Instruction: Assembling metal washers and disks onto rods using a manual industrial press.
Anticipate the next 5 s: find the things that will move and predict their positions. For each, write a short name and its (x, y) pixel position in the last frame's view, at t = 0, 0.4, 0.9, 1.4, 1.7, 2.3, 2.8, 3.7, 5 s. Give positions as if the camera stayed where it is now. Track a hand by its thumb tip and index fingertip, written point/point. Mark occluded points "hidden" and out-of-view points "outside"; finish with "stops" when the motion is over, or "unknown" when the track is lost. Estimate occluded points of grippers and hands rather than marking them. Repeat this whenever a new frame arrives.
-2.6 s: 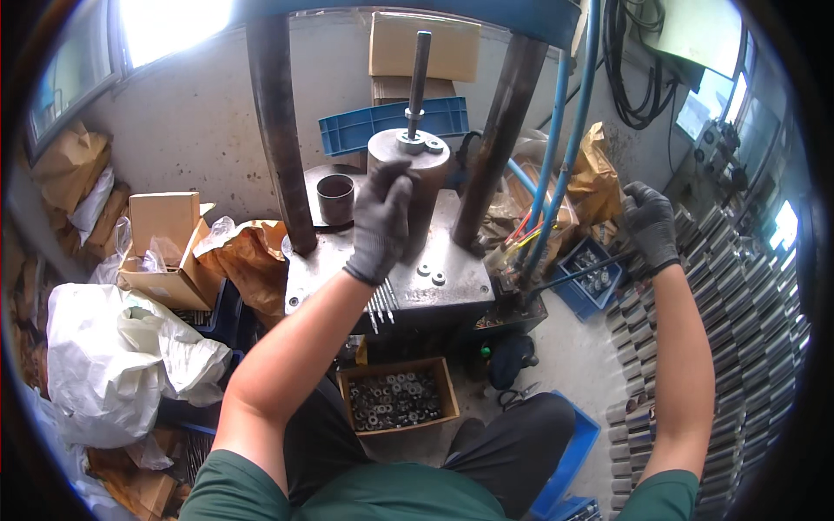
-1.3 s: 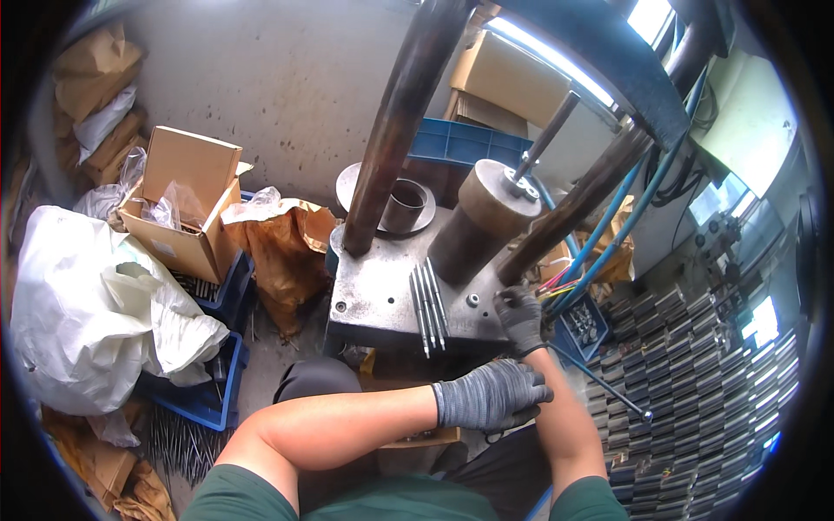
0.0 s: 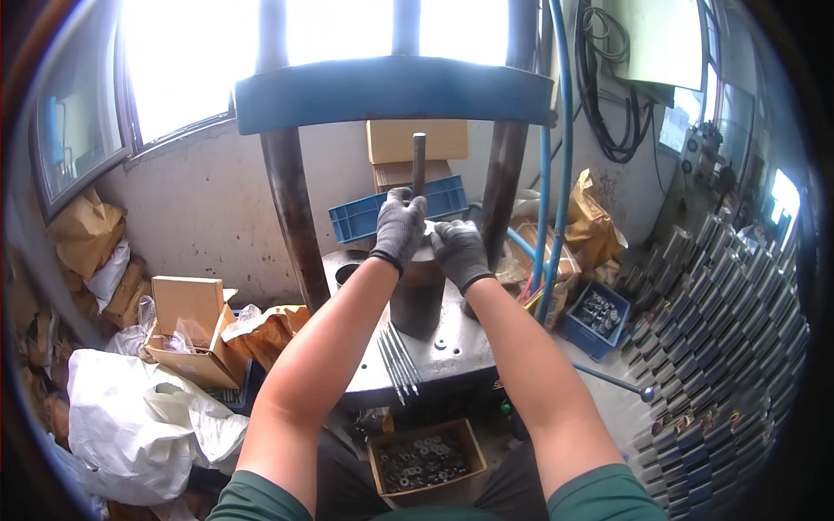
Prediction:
dark steel pressing tube: (420, 167) (422, 168) (370, 186) (384, 170) (415, 149) (420, 148) (433, 142) stops
blue press lever with ball knob: (610, 379) (610, 379) (610, 379) (610, 379) (610, 379) (594, 367) (586, 325) (582, 369) (587, 385)
left hand: (425, 200)/(419, 195) (433, 200)/(421, 203) (406, 188)/(405, 193) (421, 183)/(417, 188) (437, 177)/(431, 183) (440, 174)/(432, 180) (449, 169)/(438, 176) stops
right hand: (442, 233)/(444, 227) (437, 233)/(441, 231) (436, 231)/(442, 222) (439, 234)/(443, 224) (484, 308)/(481, 305) (624, 361)/(627, 355) (617, 246)/(631, 211) (613, 392)/(606, 380) (611, 434)/(605, 427)

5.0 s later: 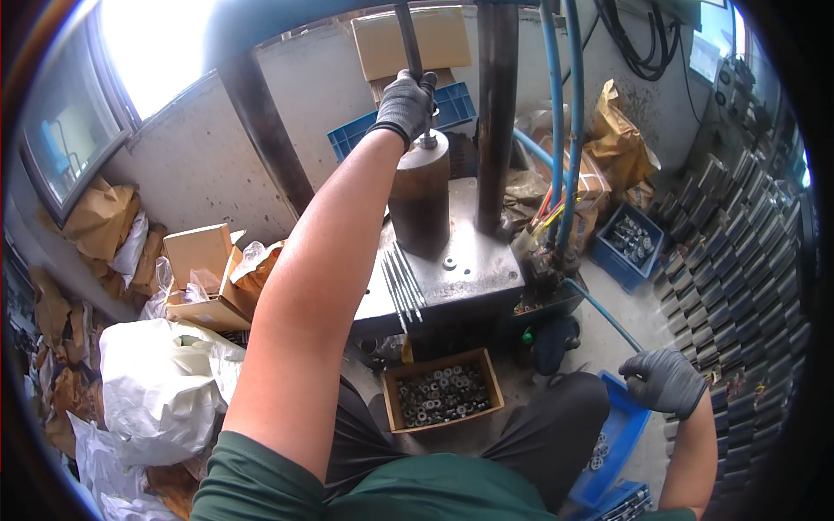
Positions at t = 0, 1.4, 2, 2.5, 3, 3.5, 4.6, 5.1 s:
dark steel pressing tube: (410, 44) (413, 45) (413, 45) (416, 45) (420, 43) (418, 44) (400, 193) (441, 287)
steel rod with fitted disk: (427, 125) (429, 127) (429, 129) (430, 130) (435, 130) (433, 133) (470, 277) (476, 340)
blue press lever with ball knob: (609, 318) (606, 319) (606, 315) (608, 316) (611, 319) (620, 283) (623, 280) (610, 300)
small metal washer: (429, 143) (429, 143) (429, 143) (429, 143) (429, 143) (429, 143) (485, 296) (490, 361)
left hand: (435, 73)/(422, 83) (434, 77)/(422, 86) (434, 77)/(422, 85) (437, 78)/(426, 87) (439, 77)/(427, 86) (438, 78)/(427, 86) (445, 235)/(473, 241) (466, 306)/(474, 317)
right hand: (632, 382)/(625, 372) (626, 383)/(624, 375) (631, 374)/(627, 361) (631, 379)/(626, 369) (632, 381)/(627, 370) (671, 243)/(668, 229) (658, 241)/(658, 232) (650, 296)/(647, 284)

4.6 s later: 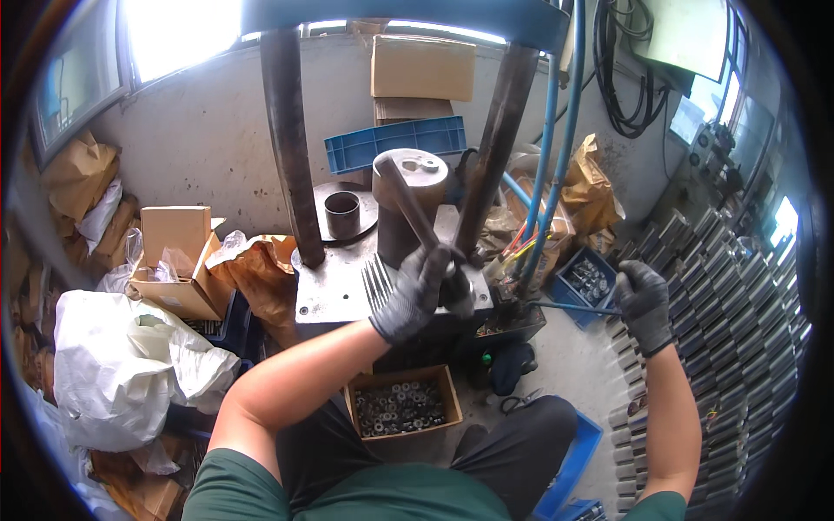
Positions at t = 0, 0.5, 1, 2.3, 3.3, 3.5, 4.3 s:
dark steel pressing tube: (408, 204) (417, 300) (406, 294) stops
steel rod with fitted disk: (455, 289) (442, 354) (431, 391) (605, 519) outside hidden hidden
blue press lever with ball knob: (582, 309) (573, 324) (580, 326) stops
small metal washer: (463, 310) (452, 375) hidden hidden hidden hidden hidden
left hand: (440, 249)/(459, 259) (435, 322)/(441, 332) (437, 354)/(444, 376) (408, 396)/(419, 386) (394, 403)/(397, 393) (408, 413)/(409, 400) (393, 311)/(392, 299)
right hand: (619, 276)/(618, 269) (610, 319)/(608, 309) (467, 385)/(453, 381) (605, 516)/(602, 516) outside (602, 502)/(606, 498) (447, 382)/(438, 377)

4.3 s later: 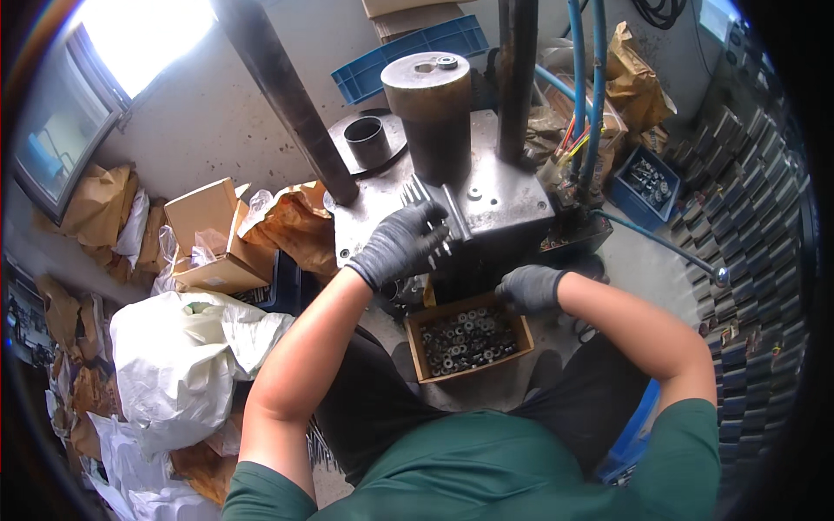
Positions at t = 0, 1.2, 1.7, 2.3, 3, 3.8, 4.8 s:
slim steel rod: hidden hidden hidden hidden hidden (425, 230) (407, 230)
left hand: (444, 232)/(441, 218) (420, 184)/(420, 186) (422, 183)/(423, 185) (419, 185)/(421, 185) (413, 185)/(411, 186) (403, 204)/(402, 203) (410, 249)/(417, 230)
right hand: (515, 305)/(505, 300) (452, 352)/(453, 341) (454, 362)/(452, 349) (472, 370)/(462, 358) (504, 202)/(506, 195) (514, 196)/(517, 181) (550, 177)/(546, 172)

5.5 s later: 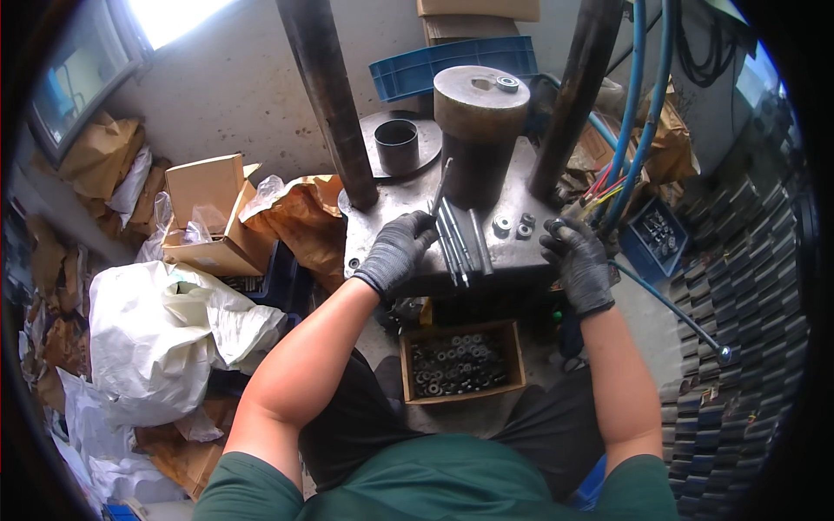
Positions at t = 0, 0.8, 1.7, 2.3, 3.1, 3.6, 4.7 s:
slim steel rod: (437, 203) (518, 259) (526, 251) (619, 310) (594, 456) (599, 444) (591, 442)
thick metal washer: (554, 232) (538, 240) (513, 260) hidden hidden hidden hidden
left hand: (435, 234)/(429, 225) (496, 293)/(483, 280) (506, 288)/(502, 272) (425, 217)/(415, 206) (404, 206)/(399, 196) (401, 205)/(394, 195) (409, 210)/(402, 202)
right hand: (561, 227)/(558, 215) (570, 231)/(564, 217) (521, 251)/(501, 251) (615, 303)/(603, 308) (603, 447)/(592, 451) (610, 426)/(605, 426) (585, 437)/(590, 439)

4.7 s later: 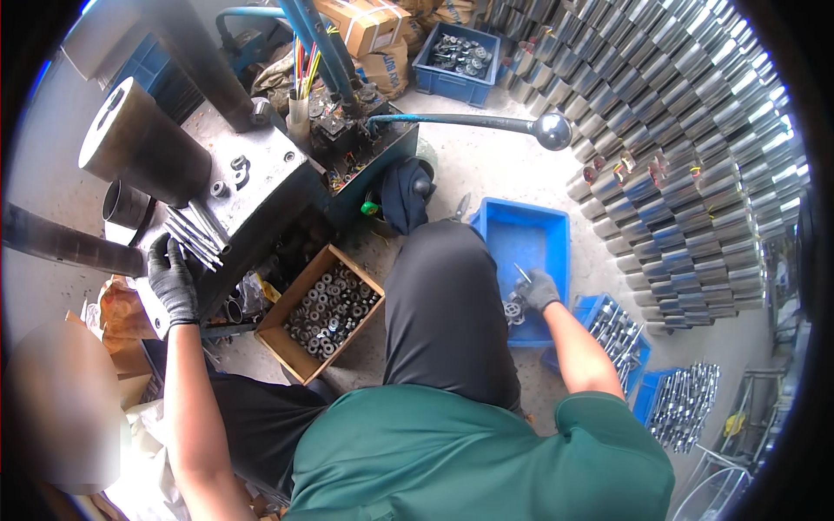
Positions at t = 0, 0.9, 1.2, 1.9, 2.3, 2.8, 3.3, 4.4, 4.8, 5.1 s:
slim steel rod: (530, 283) (553, 269) (353, 325) (213, 313) (214, 312) (221, 322) (218, 322) (220, 324) (219, 325) (225, 315)
perforated metal disk: hidden hidden hidden hidden hidden hidden hidden hidden (515, 273) (568, 271)
left hand: (171, 239)/(166, 235) (220, 285)/(224, 261) (365, 328)/(353, 282) (254, 318)/(252, 305) (255, 317)/(253, 307) (255, 331)/(254, 322) (253, 329)/(254, 320) (255, 331)/(255, 322) (256, 331)/(256, 324) (260, 325)/(260, 316)
right hand: (520, 284)/(527, 281) (545, 256)/(537, 242) (333, 355)/(301, 310) (542, 315)/(530, 287) (535, 318)/(519, 294) (533, 322)/(518, 301) (526, 319)/(525, 305) (491, 294)/(490, 269) (513, 284)/(517, 263) (564, 271)/(559, 267)

